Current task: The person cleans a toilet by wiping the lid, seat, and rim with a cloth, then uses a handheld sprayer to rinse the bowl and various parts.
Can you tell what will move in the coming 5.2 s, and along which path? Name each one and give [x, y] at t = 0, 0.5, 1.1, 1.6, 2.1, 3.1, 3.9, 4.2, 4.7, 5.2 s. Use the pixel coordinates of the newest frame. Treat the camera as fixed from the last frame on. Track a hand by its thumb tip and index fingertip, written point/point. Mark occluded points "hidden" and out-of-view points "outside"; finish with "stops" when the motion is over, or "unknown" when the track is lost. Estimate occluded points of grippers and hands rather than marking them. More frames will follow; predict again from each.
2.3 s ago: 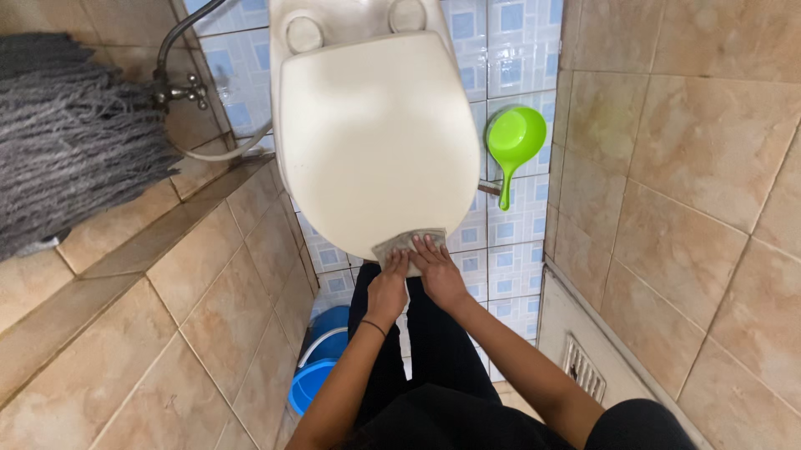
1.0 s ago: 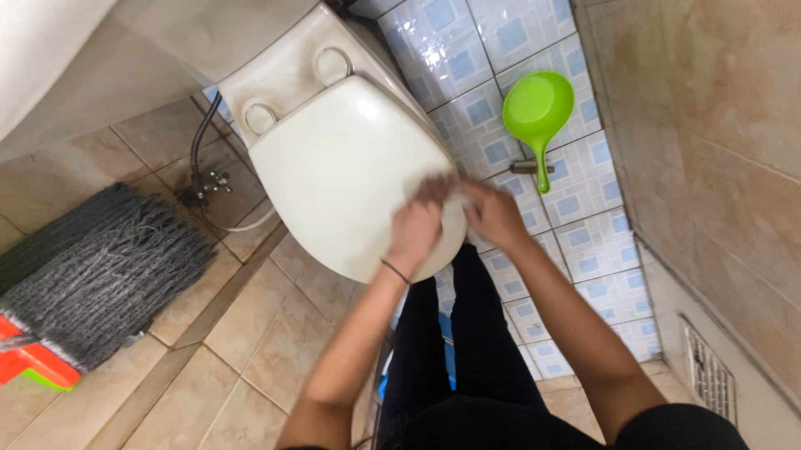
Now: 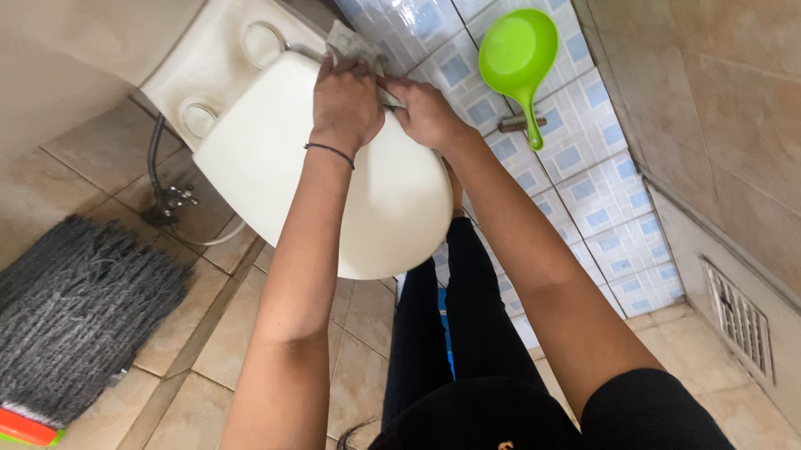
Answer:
gray cleaning cloth: [354, 55] [453, 152] [432, 261] [354, 324] [282, 268] [363, 243] [460, 306] [426, 209] [438, 278] [434, 310]
left hand: [369, 95]/[366, 82] [468, 190]/[467, 163] [430, 293]/[439, 267] [352, 345]/[351, 323] [301, 303]/[282, 284] [369, 273]/[365, 251] [449, 331]/[452, 312] [424, 250]/[425, 227] [437, 310]/[443, 295] [412, 317]/[403, 293]
right hand: [402, 111]/[376, 76] [466, 201]/[471, 171] [421, 292]/[444, 268] [366, 342]/[348, 327] [305, 289]/[279, 283] [390, 258]/[358, 250] [477, 321]/[451, 312] [452, 223]/[418, 215] [467, 294]/[448, 278] [448, 312]/[438, 283]

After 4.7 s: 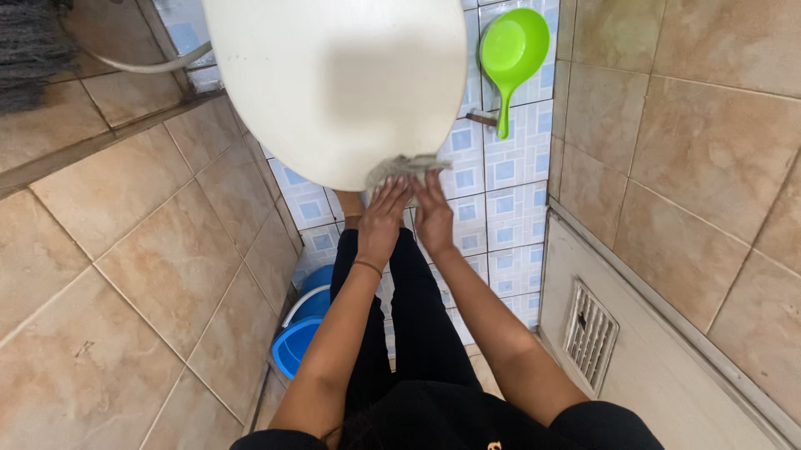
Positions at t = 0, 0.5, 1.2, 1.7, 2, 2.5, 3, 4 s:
gray cleaning cloth: [403, 174] [378, 219] [379, 242] [277, 158] outside hidden hidden hidden
cream toilet lid: [338, 69] [338, 69] [333, 53] outside outside outside outside outside
left hand: [394, 205]/[407, 188] [353, 220]/[344, 199] [340, 227]/[347, 213] [243, 87]/[256, 78] outside unknown
right hand: [423, 203]/[412, 177] [395, 221]/[392, 191] [393, 241]/[397, 209] [326, 154]/outside unknown

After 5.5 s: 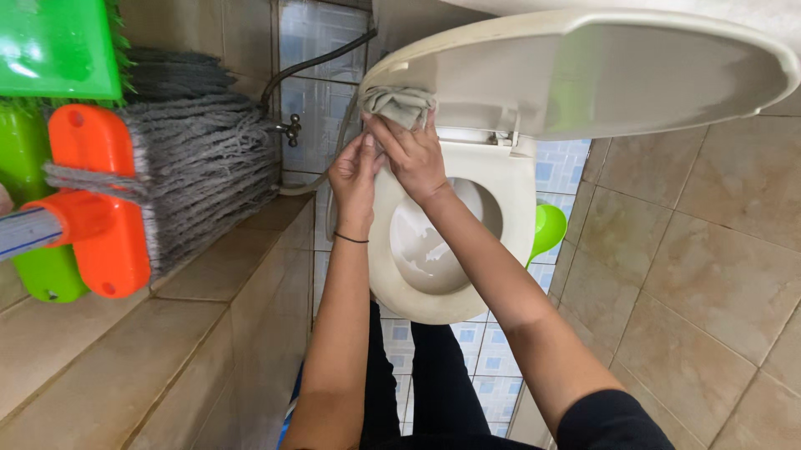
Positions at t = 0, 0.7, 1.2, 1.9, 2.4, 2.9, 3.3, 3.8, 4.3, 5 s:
gray cleaning cloth: [399, 106] [539, 147] [576, 87] [495, 125] [504, 154] [650, 90] [576, 130] [554, 157] [671, 112] [567, 146]
left hand: [369, 139]/[373, 126] [459, 174]/[452, 146] [535, 137]/[532, 138] [466, 143]/[478, 136] [482, 161]/[486, 145] [597, 115]/[645, 111] [537, 150]/[566, 138] [525, 173]/[548, 156] [634, 133]/[678, 121] [542, 165]/[568, 149]
right hand: [379, 139]/[367, 113] [531, 192]/[515, 157] [587, 116]/[567, 106] [504, 143]/[492, 136] [512, 178]/[511, 146] [627, 116]/[621, 121] [557, 151]/[552, 153] [542, 182]/[542, 167] [643, 130]/[641, 128] [555, 171]/[550, 161]

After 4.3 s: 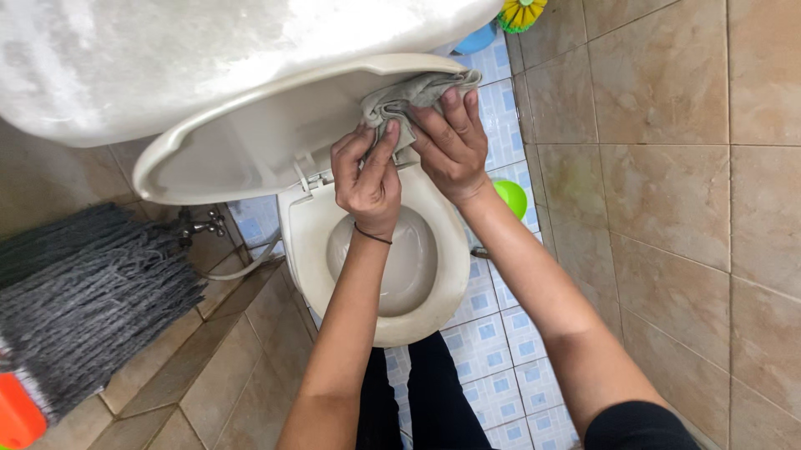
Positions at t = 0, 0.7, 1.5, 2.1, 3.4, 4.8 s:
gray cleaning cloth: [414, 103] [404, 149] [450, 245] [456, 340] [432, 329] [359, 271]
left hand: [383, 142]/[394, 122] [385, 179]/[394, 156] [433, 279]/[436, 260] [429, 357]/[440, 344] [410, 356]/[417, 343] [342, 292]/[352, 277]
right hand: [417, 123]/[411, 124] [412, 174]/[401, 167] [455, 276]/[445, 263] [452, 357]/[446, 346] [437, 350]/[424, 339] [373, 292]/[377, 270]

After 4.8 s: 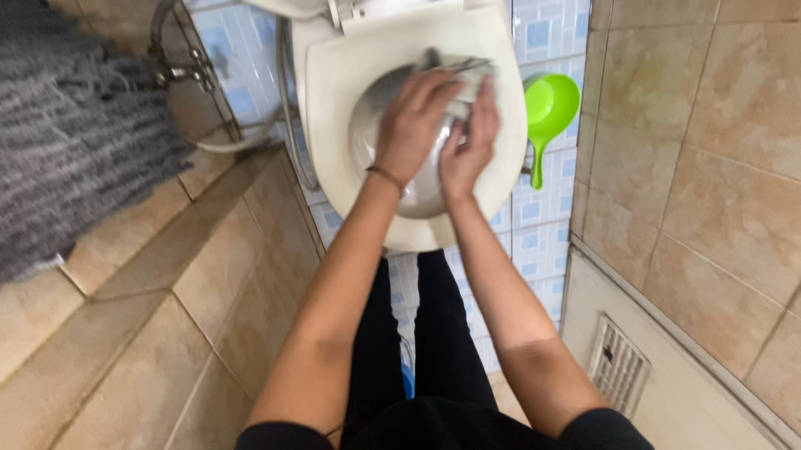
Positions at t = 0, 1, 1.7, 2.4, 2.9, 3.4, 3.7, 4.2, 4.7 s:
gray cleaning cloth: [458, 82] [301, 145] [425, 260] [457, 249] [453, 280] [470, 322] [525, 350] outside hidden
cream toilet seat ring: [413, 131] [413, 131] [413, 131] [413, 131] [413, 131] [413, 131] [472, 140] outside outside
left hand: [436, 107]/[457, 81] [291, 202]/[292, 184] [420, 292]/[417, 283] [414, 273]/[417, 265] [405, 271]/[415, 260] [433, 305]/[434, 296] [458, 320]/[461, 316] unknown
right hand: [463, 121]/[478, 87] [314, 187]/[292, 163] [439, 285]/[418, 272] [460, 277]/[459, 249] [457, 291]/[459, 274] [481, 332]/[483, 313] [531, 370]/[542, 343] [757, 90]/outside unknown

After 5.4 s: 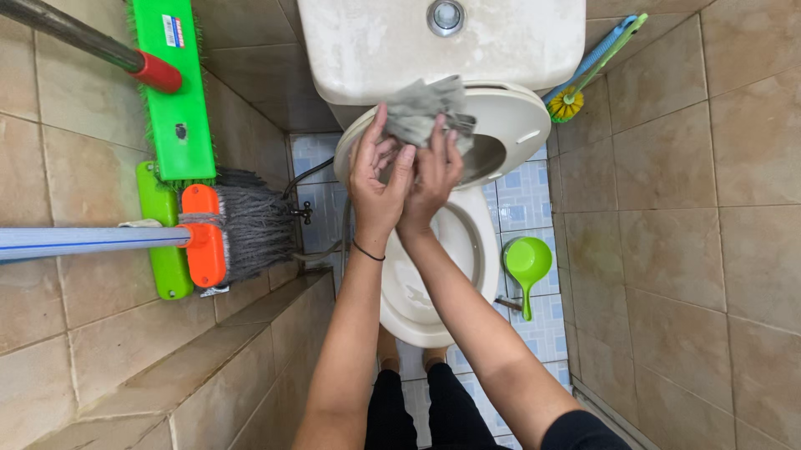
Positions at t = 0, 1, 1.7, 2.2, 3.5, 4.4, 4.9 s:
gray cleaning cloth: [427, 115] [371, 211] [480, 206] [559, 187] [481, 211] [422, 352] [343, 311]
left hand: [409, 152]/[381, 113] [369, 228]/[375, 221] [466, 234]/[465, 213] [515, 219]/[537, 202] [463, 233]/[473, 214] [407, 365]/[416, 348] [332, 315]/[340, 301]
right hand: [414, 156]/[414, 147] [384, 234]/[374, 228] [487, 227]/[478, 222] [555, 219]/[563, 221] [490, 230]/[480, 218] [421, 372]/[419, 353] [347, 328]/[345, 311]

